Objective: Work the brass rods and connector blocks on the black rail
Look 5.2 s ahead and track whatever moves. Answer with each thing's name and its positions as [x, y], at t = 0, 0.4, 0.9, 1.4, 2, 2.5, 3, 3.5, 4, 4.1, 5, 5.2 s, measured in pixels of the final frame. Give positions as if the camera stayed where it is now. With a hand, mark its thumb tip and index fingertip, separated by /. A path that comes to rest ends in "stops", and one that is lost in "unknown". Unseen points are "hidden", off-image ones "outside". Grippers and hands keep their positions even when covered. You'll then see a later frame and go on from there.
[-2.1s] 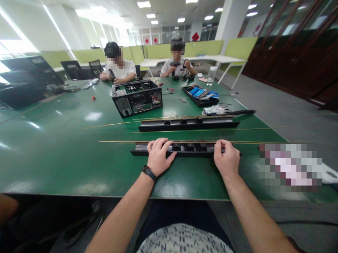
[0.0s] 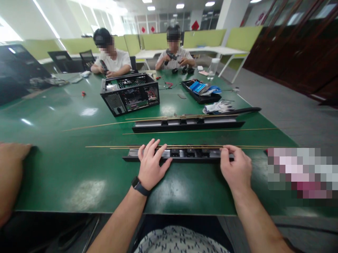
long thin brass rod: [205, 148] [202, 148] [209, 147] [207, 147] [207, 147] [207, 147] [208, 147] [205, 147] [202, 147] [202, 147] [194, 147] [191, 147]
left hand: [169, 157]/[167, 146] [168, 157]/[166, 145] [168, 157]/[166, 146] [178, 157]/[177, 143] [176, 153]/[177, 144] [166, 155]/[167, 147] [165, 155]/[166, 146] [170, 158]/[171, 150] [170, 158]/[171, 149] [170, 158]/[171, 148] stops
right hand: [224, 149]/[224, 147] [220, 150]/[219, 147] [231, 149]/[230, 147] [229, 149]/[227, 148] [229, 149]/[227, 147] [229, 149]/[228, 148] [231, 149]/[229, 148] [227, 149]/[226, 147] [226, 149]/[225, 146] [226, 149]/[225, 147] [223, 150]/[221, 146] [217, 152]/[216, 147]

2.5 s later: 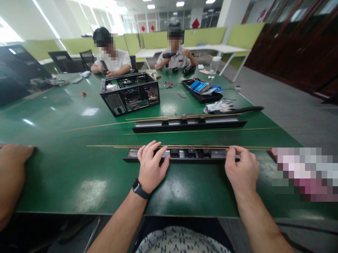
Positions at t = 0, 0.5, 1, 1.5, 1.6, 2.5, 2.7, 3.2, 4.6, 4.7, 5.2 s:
long thin brass rod: [209, 148] [209, 147] [207, 148] [204, 148] [204, 147] [196, 148] [192, 148] [191, 148] [191, 148] [190, 148] [187, 148]
left hand: [167, 156]/[167, 148] [166, 156]/[167, 147] [171, 159]/[172, 151] [171, 160]/[172, 150] [171, 159]/[172, 149] [170, 159]/[170, 148] [170, 159]/[170, 148] [170, 159]/[170, 148] [170, 156]/[171, 148] [170, 155]/[171, 148] [167, 148]/[168, 148]
right hand: [232, 150]/[230, 149] [233, 150]/[231, 149] [229, 150]/[228, 148] [227, 150]/[227, 146] [228, 150]/[227, 147] [225, 151]/[223, 147] [218, 153]/[217, 148] [221, 152]/[219, 148] stops

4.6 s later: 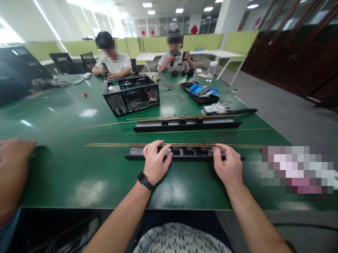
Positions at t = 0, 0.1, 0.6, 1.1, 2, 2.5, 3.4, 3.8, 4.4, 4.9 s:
long thin brass rod: [189, 145] [188, 146] [186, 146] [182, 145] [178, 145] [176, 146] [173, 146] [170, 146] stops
left hand: [170, 153]/[171, 145] [170, 152]/[171, 145] [167, 146]/[168, 146] [167, 146]/[169, 146] [165, 146]/[166, 146] stops

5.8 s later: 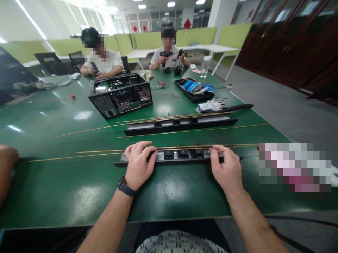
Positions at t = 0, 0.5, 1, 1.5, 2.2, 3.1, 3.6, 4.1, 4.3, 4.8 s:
long thin brass rod: [158, 150] [156, 150] [159, 150] [159, 150] [164, 144] [166, 141] stops
long black rail with connector blocks: [177, 156] [177, 156] [177, 156] [178, 156] [180, 151] [182, 145] stops
left hand: [155, 151]/[157, 150] [155, 152]/[156, 151] [162, 156]/[161, 149] [166, 156]/[166, 146] [171, 150]/[171, 143] [177, 147]/[173, 137] stops
right hand: [213, 151]/[213, 147] [213, 151]/[213, 147] [211, 152]/[210, 148] [208, 153]/[209, 148] [212, 144]/[212, 142] [214, 134]/[213, 136] stops

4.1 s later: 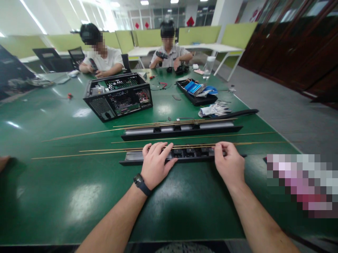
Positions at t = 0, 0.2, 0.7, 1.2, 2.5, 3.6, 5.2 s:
left hand: [175, 158]/[174, 145] [176, 158]/[174, 145] [176, 158]/[174, 145] [175, 158]/[174, 146] [184, 167]/[182, 151] [188, 173]/[183, 152] [188, 173]/[181, 152]

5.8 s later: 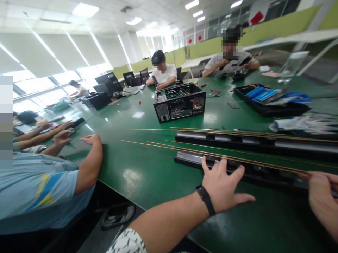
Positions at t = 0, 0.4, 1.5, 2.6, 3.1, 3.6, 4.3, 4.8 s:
long thin brass rod: hidden hidden [213, 156] [209, 156] [213, 156] [217, 157] [225, 159] [226, 159]
left hand: [260, 200]/[244, 167] [256, 199]/[244, 167] [250, 195]/[243, 168] [249, 194]/[242, 168] [247, 191]/[242, 167] [246, 188]/[243, 168] [243, 186]/[242, 168] [237, 172]/[230, 160]

